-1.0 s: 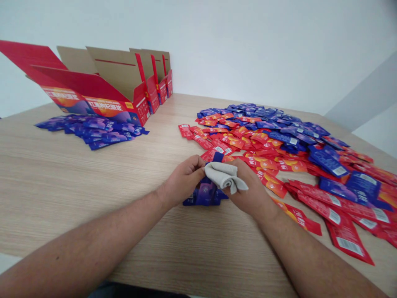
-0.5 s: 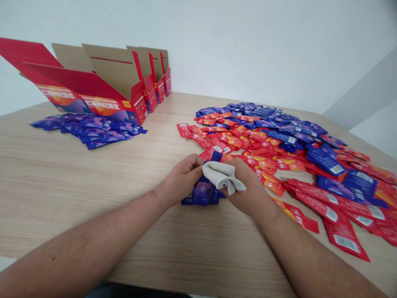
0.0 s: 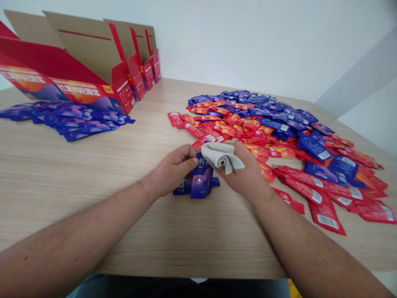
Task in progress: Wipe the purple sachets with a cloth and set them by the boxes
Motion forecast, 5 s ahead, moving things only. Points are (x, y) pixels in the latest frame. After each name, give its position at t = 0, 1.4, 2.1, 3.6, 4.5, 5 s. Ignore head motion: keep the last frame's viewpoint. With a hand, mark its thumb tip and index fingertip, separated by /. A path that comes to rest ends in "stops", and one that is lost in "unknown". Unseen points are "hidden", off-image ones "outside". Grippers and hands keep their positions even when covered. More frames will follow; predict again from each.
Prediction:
light grey cloth: (221, 156) (218, 157) (214, 165) (234, 146) (221, 154) (204, 174)
purple sachet: (202, 175) (200, 177) (200, 180) (205, 163) (202, 164) (198, 161)
left hand: (202, 161)/(195, 163) (201, 164)/(194, 165) (201, 167)/(194, 164) (200, 162)/(195, 150) (201, 158)/(196, 159) (196, 154)/(189, 157)
right hand: (214, 163)/(213, 152) (211, 163)/(211, 153) (209, 167)/(210, 157) (220, 150)/(219, 140) (209, 160)/(208, 148) (200, 180)/(199, 170)

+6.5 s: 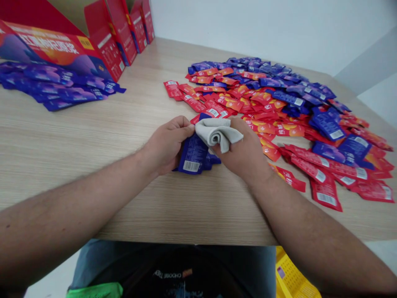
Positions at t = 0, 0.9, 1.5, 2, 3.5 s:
light grey cloth: (217, 134) (201, 151) (211, 138) (203, 148) (192, 167)
purple sachet: (195, 149) (194, 132) (194, 144) (193, 148) (191, 133)
left hand: (198, 131)/(190, 131) (189, 122)/(182, 124) (198, 124)/(188, 129) (205, 129)/(190, 132) (186, 120)/(180, 124)
right hand: (208, 143)/(210, 135) (200, 158)/(197, 146) (209, 145)/(209, 133) (207, 151)/(204, 137) (198, 168)/(193, 156)

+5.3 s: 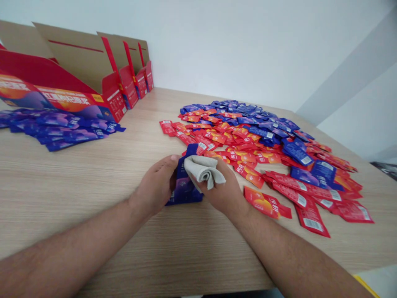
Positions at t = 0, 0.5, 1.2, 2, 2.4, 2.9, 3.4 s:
light grey cloth: (203, 171) (209, 165) (204, 169) (183, 193) (201, 169) (178, 205) (210, 163)
purple sachet: hidden (188, 180) (185, 187) (184, 168) (184, 177) (187, 169) (188, 178)
right hand: (193, 175)/(194, 162) (202, 174)/(204, 165) (200, 177)/(202, 167) (186, 198)/(186, 186) (199, 177)/(200, 168) (188, 199)/(184, 186) (199, 175)/(199, 165)

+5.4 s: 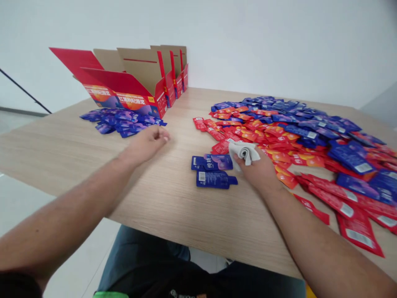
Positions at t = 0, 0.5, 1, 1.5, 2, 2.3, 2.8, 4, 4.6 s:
light grey cloth: (243, 152) (243, 150) (244, 157) (238, 158) (235, 158) (234, 161) (234, 162) (221, 175) (222, 173)
purple sachet: (212, 162) (217, 161) (215, 159) (222, 158) (222, 166) (219, 167) (216, 174) (219, 164) (217, 160)
left hand: (177, 143)/(175, 143) (207, 163)/(200, 159) (211, 145)/(209, 146) (218, 151)/(215, 151) (220, 154)/(214, 156) (218, 153)/(214, 156) (221, 158)/(216, 161) (219, 156)/(215, 157) (213, 152)/(212, 154)
right hand: (234, 154)/(235, 147) (237, 152)/(239, 143) (232, 162)/(232, 151) (226, 159)/(226, 151) (229, 164)/(231, 155) (229, 168)/(228, 159) (230, 161)/(232, 154) (221, 176)/(223, 170) (222, 177)/(222, 170)

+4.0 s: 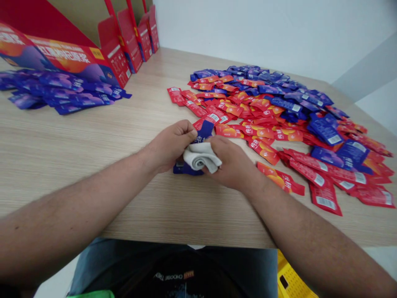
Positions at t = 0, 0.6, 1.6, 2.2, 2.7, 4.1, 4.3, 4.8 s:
light grey cloth: (202, 157) (203, 155) (206, 154) (196, 170) (208, 147) (209, 146) (192, 167) (207, 152)
purple sachet: (199, 145) (196, 139) (195, 136) (194, 141) (192, 140) (198, 145) (198, 142) (197, 141)
left hand: (199, 135)/(194, 137) (192, 130)/(190, 132) (190, 122)/(187, 125) (190, 126)/(189, 129) (190, 126)/(189, 128) (195, 131)/(191, 132) stops
right hand: (202, 159)/(204, 152) (203, 159)/(203, 152) (205, 155)/(205, 144) (201, 166)/(197, 155) (203, 159)/(201, 147) (204, 157)/(203, 146) (199, 164)/(197, 152) (208, 158)/(205, 147)

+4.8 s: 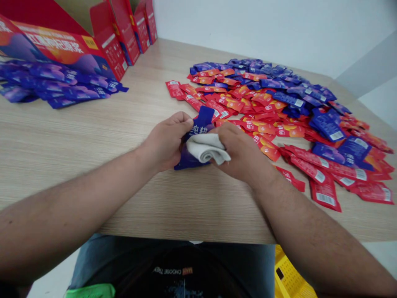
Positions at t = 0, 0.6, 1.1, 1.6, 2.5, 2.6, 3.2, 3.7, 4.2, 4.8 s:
light grey cloth: (207, 148) (223, 137) (219, 134) (225, 128) (220, 131) (209, 144) (202, 151) (207, 143) stops
purple sachet: (197, 137) (195, 139) (197, 142) (201, 146) (200, 147) (201, 145) (201, 130) (199, 127) (197, 115) (195, 118)
left hand: (195, 124)/(189, 126) (197, 120)/(196, 124) (200, 123)/(207, 128) (203, 133)/(199, 136) (202, 134)/(196, 135) (201, 132)/(195, 134) (195, 126)/(191, 128) (194, 125)/(188, 127) (191, 120)/(186, 122) (187, 119)/(184, 119)
right hand: (208, 154)/(205, 143) (215, 138)/(208, 130) (204, 134)/(206, 125) (212, 137)/(216, 128) (210, 141)/(213, 133) (207, 147)/(210, 138) (207, 151)/(208, 142) (206, 152)/(206, 143) stops

